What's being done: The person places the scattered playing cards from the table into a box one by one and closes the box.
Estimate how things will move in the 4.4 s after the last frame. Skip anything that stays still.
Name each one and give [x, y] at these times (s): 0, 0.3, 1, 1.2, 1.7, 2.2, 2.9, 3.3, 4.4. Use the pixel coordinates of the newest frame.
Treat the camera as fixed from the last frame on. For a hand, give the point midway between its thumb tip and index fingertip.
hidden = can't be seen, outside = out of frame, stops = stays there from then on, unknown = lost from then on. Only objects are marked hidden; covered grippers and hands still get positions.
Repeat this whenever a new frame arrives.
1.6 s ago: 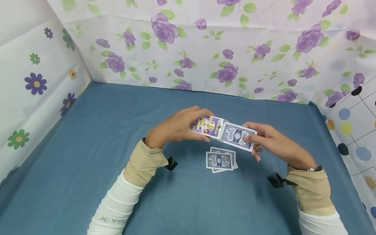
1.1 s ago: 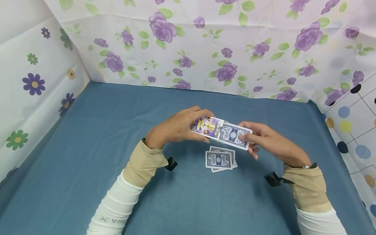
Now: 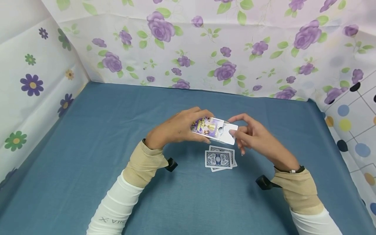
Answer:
blue-backed playing card: [218, 159] [218, 159] [218, 159] [218, 159] [218, 159] [218, 159] [218, 159] [217, 160] [221, 144]
right hand: [227, 126] [224, 128] [218, 131] [218, 131] [220, 128] [226, 124] [222, 147] [219, 153] [226, 140]

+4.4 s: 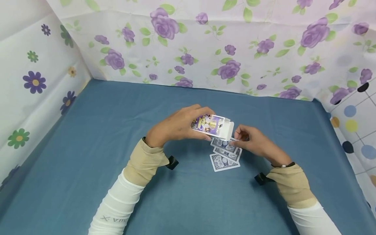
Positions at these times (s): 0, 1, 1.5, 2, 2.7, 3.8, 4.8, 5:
purple playing card box: [208, 124] [206, 122] [208, 123] [208, 124] [210, 125] [210, 126] [214, 130] [215, 131]
blue-backed playing card: [224, 144] [243, 124] [238, 131] [239, 133] [236, 132] [230, 132] [232, 134] hidden
left hand: [210, 127] [209, 125] [210, 126] [210, 128] [212, 128] [213, 130] [216, 134] [216, 134]
right hand: [230, 140] [243, 122] [236, 128] [237, 130] [236, 128] [235, 122] [227, 128] [224, 129]

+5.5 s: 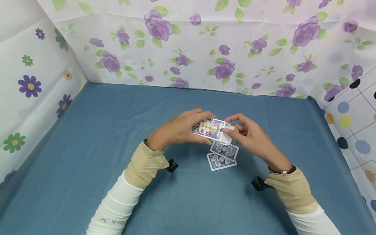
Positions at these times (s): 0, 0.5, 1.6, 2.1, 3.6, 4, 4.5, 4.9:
blue-backed playing card: [224, 149] [224, 149] [224, 149] [230, 148] [237, 127] [234, 134] [229, 134] [227, 131]
right hand: [222, 126] [230, 121] [225, 149] [232, 142] [236, 123] [232, 128] [229, 126] [231, 121]

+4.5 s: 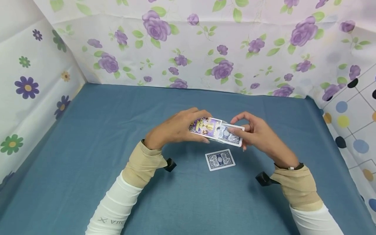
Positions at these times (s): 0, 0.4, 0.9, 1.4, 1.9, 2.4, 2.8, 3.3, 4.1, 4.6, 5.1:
purple playing card box: [205, 127] [204, 125] [206, 126] [209, 130] [206, 126] [200, 121] [202, 124] [203, 124] [203, 124] [203, 125] [206, 127]
blue-backed playing card: [220, 160] [220, 160] [220, 160] [220, 160] [220, 160] [220, 160] [220, 159] [220, 151] [246, 124] [239, 133] [236, 137]
right hand: [228, 126] [229, 121] [226, 123] [219, 127] [227, 119] [227, 142] [223, 157] [224, 149] [244, 127] [237, 133] [235, 133]

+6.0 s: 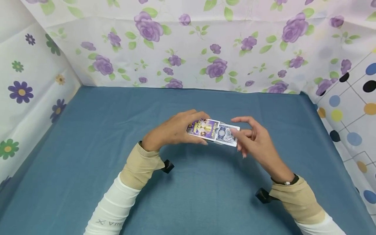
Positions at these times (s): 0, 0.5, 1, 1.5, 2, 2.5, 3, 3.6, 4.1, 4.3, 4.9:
purple playing card box: [203, 129] [204, 129] [208, 133] [211, 137] [205, 132] [194, 136] [196, 138] stops
left hand: [206, 131] [206, 132] [210, 136] [213, 140] [207, 135] [197, 138] [200, 141] stops
right hand: [230, 126] [229, 128] [223, 131] [221, 134] [222, 132] [215, 137] [211, 141] [212, 136] [215, 133] stops

